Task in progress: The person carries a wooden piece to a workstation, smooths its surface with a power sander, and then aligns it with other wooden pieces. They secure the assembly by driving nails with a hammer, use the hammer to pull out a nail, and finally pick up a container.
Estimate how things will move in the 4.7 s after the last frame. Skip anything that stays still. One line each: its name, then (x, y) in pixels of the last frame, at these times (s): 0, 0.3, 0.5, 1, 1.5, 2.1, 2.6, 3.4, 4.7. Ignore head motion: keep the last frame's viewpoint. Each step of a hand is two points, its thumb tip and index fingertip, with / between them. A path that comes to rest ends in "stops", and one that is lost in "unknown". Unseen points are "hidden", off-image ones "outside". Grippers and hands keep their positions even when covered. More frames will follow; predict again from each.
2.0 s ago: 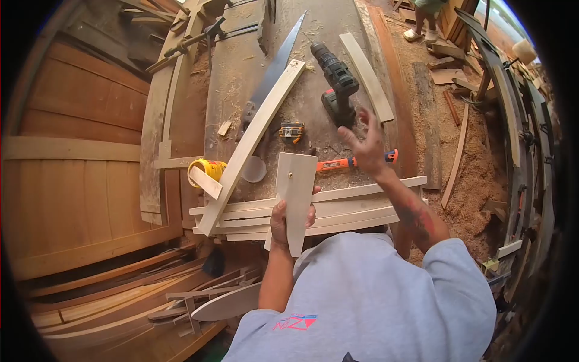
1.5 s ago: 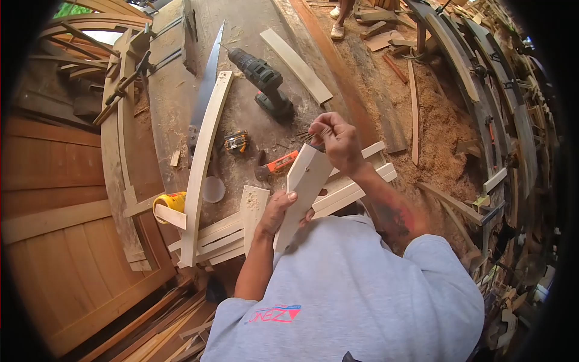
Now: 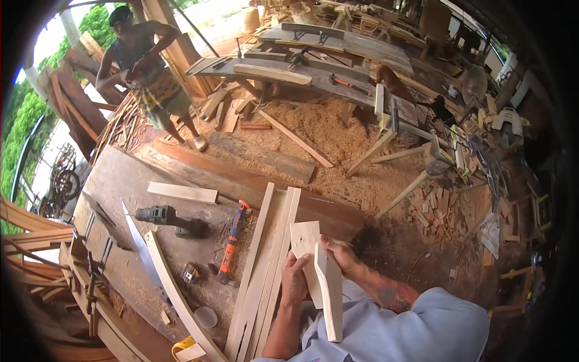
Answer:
tapered pale wooden piece: (329, 288) (381, 288) (422, 276) (470, 277) (479, 282) (513, 278) (529, 223) (521, 167) (484, 102)
tapered pale wooden piece: (307, 258) (372, 244) (431, 244) (470, 251) hidden hidden hidden (521, 164) (487, 104)
left hand: (308, 254)/(307, 243) (368, 258)/(364, 233) (420, 250)/(411, 235) (451, 234)/(457, 242) (479, 276)/(472, 287) (509, 280)/(504, 281) (527, 226)/(525, 229) (518, 172)/(516, 173) (483, 106)/(482, 108)
right hand: (324, 231)/(315, 241) (372, 235)/(363, 235) (429, 233)/(419, 234) (479, 257)/(476, 256) (486, 274)/(482, 274) (514, 283)/(513, 284) (482, 309)/(480, 313) (519, 211)/(519, 212) (492, 123)/(492, 125)

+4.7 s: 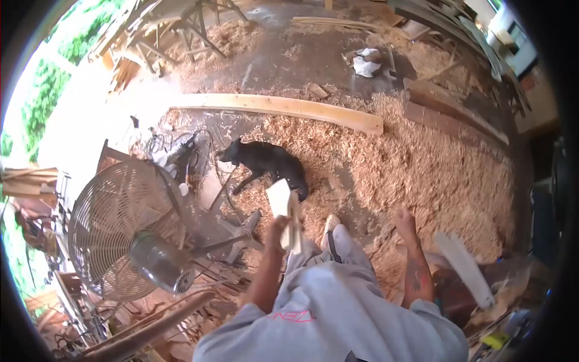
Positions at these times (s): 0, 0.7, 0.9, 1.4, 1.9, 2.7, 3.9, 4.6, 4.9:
tapered pale wooden piece: (281, 208) (224, 93) (197, 99) (174, 114) (169, 136) (208, 175) (197, 176) (190, 171) (182, 166)
tapered pale wooden piece: (295, 220) (234, 80) (203, 81) (177, 95) (165, 122) (207, 164) (194, 167) stops
orange disc sander: hidden (187, 184) (187, 184) (187, 184) (187, 184) (187, 184) (165, 163) (171, 150) (173, 148)
left hand: (286, 215)/(293, 210) (233, 100)/(237, 100) (206, 103)/(208, 105) (181, 115)/(182, 120) (173, 134)/(177, 137) (210, 172)/(214, 181) (182, 154)/(181, 160) (197, 167)/(196, 174) (191, 162)/(188, 168)
right hand: (393, 213)/(395, 214) (367, 96)/(368, 98) (353, 87)/(355, 88) (221, 39)/(222, 39) (179, 80)/(180, 81) (191, 177)/(186, 182) (166, 165)/(166, 168) (176, 146)/(173, 150) (178, 143)/(174, 148)

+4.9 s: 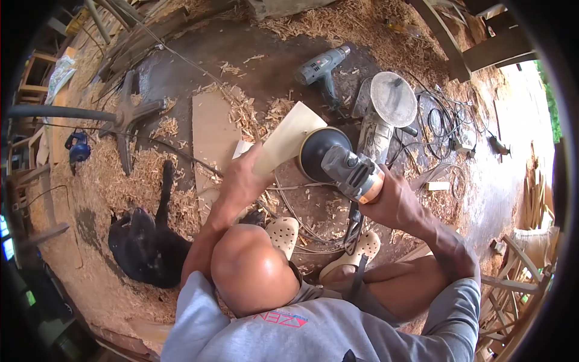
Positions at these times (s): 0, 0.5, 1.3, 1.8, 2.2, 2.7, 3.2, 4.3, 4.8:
tapered pale wooden piece: (288, 138) (291, 149) (299, 156) (299, 161) (302, 164) (299, 168) (309, 161) (316, 165) (317, 168)
orange disc sander: (360, 177) (375, 183) (401, 182) (378, 214) (415, 206) (385, 215) (387, 228) (387, 223) (434, 202)
left hand: (272, 171)/(267, 146) (278, 185)/(267, 152) (279, 187)/(271, 157) (280, 194)/(273, 157) (281, 193)/(273, 163) (281, 195)/(274, 163) (289, 190)/(283, 163) (296, 191)/(291, 159) (291, 194)/(286, 169)
right hand: (364, 198)/(369, 173) (373, 200)/(382, 174) (391, 198)/(401, 174) (378, 218)/(390, 194) (402, 213)/(414, 185) (383, 218)/(395, 191) (383, 229)/(394, 199) (384, 225)/(394, 201) (415, 206)/(424, 180)

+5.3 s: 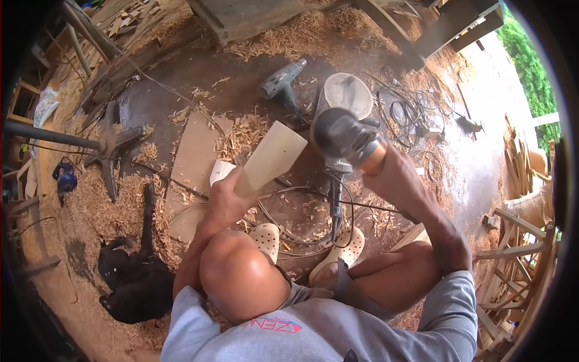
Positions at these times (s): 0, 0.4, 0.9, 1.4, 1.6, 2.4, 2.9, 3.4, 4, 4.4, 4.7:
tapered pale wooden piece: (271, 158) (190, 168) (191, 174) stops
tapered pale wooden piece: (221, 174) (221, 174) (225, 176) (268, 164) (280, 172) (278, 178) (283, 178) (294, 173) (285, 176) (287, 182) (284, 172)
orange disc sander: (364, 149) (371, 150) (368, 156) (366, 157) (353, 162) (347, 165) (353, 160) (361, 151) (342, 171) (345, 167) (361, 149)
left hand: (255, 191)/(252, 168) (198, 179)/(186, 175) (238, 190)/(221, 181) (264, 199)/(256, 181) (280, 204)/(277, 191) (280, 208)/(274, 191) (281, 210)/(275, 194) (282, 211)/(276, 192) (284, 206)/(278, 187) (285, 210)/(282, 192) (279, 209)/(275, 190)
right hand: (371, 173)/(376, 152) (375, 175)/(379, 156) (369, 178)/(372, 157) (365, 183)/(368, 157) (356, 188)/(359, 160) (352, 187)/(355, 163) (357, 183)/(361, 160) (365, 174)/(369, 150) (352, 196)/(352, 168) (350, 193)/(354, 166) (366, 174)/(370, 153)

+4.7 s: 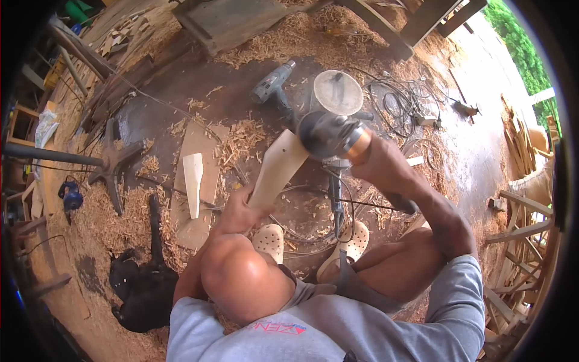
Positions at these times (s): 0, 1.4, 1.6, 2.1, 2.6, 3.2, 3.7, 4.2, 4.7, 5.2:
tapered pale wooden piece: (277, 170) (266, 175) (271, 175) (273, 178) (280, 165) (280, 164) (270, 180) (232, 189) (228, 192) (228, 192)
orange disc sander: (351, 141) (341, 166) (343, 160) (340, 165) (360, 141) (357, 139) (330, 165) (359, 140) (282, 110) (253, 153)
left hand: (276, 207)/(272, 189) (264, 198)/(256, 172) (270, 203)/(261, 179) (277, 204)/(273, 183) (273, 203)/(269, 183) (276, 204)/(271, 184) (276, 204)/(270, 181) (235, 204)/(219, 197) (289, 170)/(298, 175) (273, 194)/(271, 187)
right hand: (358, 165)/(360, 145) (345, 188)/(348, 159) (346, 181)/(350, 155) (347, 186)/(351, 161) (362, 166)/(366, 142) (362, 162)/(365, 138) (340, 186)/(340, 159) (359, 164)/(357, 145) (272, 122)/(273, 113) (249, 160)/(248, 158)

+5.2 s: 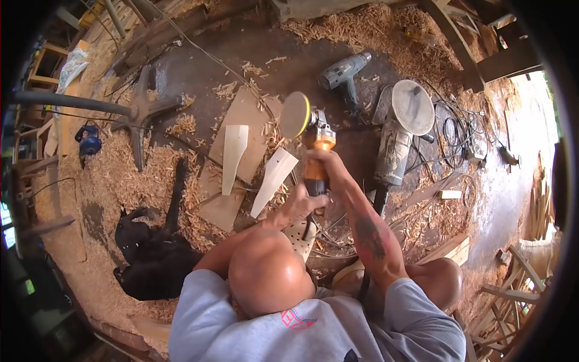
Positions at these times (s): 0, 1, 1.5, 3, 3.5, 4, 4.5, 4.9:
tapered pale wooden piece: (233, 156) (231, 154) (209, 163) hidden hidden hidden hidden hidden
tapered pale wooden piece: (274, 179) (241, 151) (223, 154) hidden hidden hidden hidden hidden
orange disc sander: (318, 149) (313, 135) (321, 133) (321, 133) (321, 133) (321, 133) hidden hidden
left hand: (326, 198)/(324, 188) (243, 153)/(218, 138) (224, 147)/(199, 134) unknown
right hand: (310, 155)/(307, 150) (311, 152)/(323, 138) (327, 182)/(357, 151) unknown

